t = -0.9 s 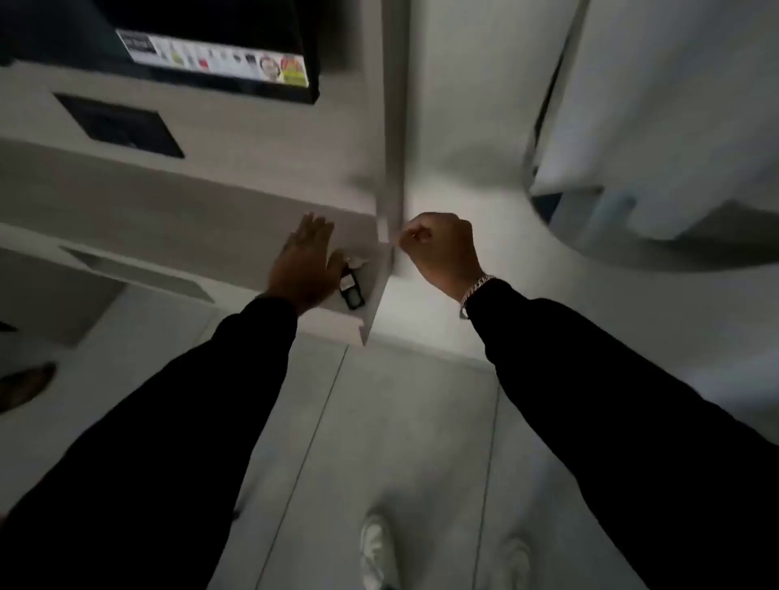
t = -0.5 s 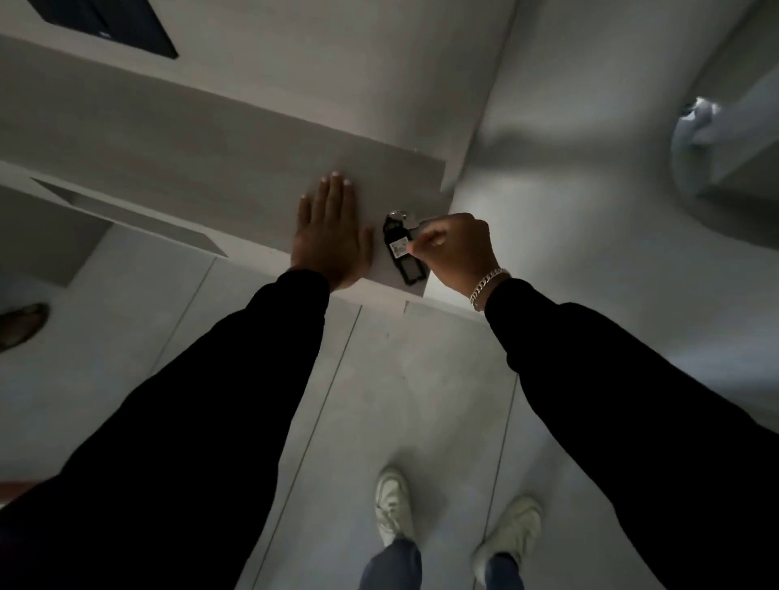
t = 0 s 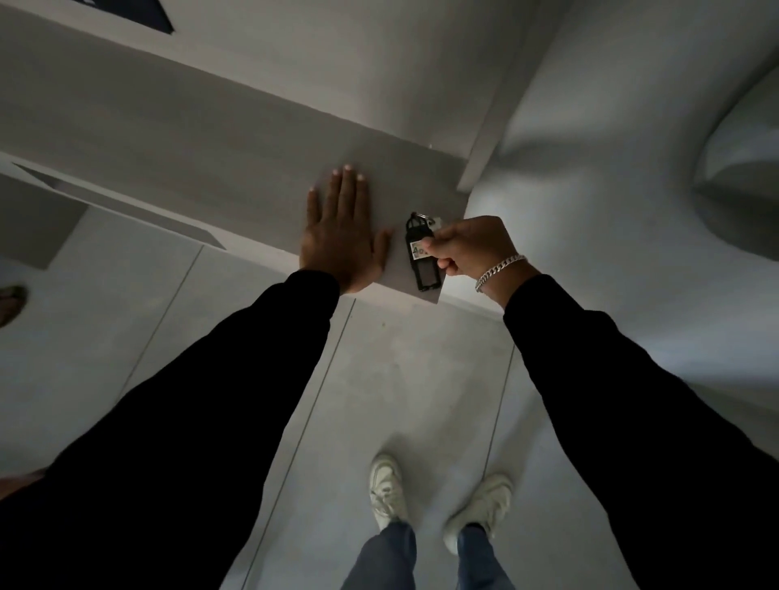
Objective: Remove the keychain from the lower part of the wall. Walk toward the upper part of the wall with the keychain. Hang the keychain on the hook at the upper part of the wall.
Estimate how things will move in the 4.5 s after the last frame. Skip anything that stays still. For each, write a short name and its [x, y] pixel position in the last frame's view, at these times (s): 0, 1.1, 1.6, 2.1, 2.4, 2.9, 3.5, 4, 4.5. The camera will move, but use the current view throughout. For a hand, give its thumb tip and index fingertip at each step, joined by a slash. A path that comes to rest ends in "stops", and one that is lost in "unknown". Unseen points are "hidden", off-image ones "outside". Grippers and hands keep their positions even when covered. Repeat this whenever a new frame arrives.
black keychain with white label: [422, 253] outside outside outside outside hidden hidden hidden hidden
left hand: [385, 227]/[355, 177] outside outside unknown
right hand: [423, 244]/[431, 250] outside outside outside outside unknown

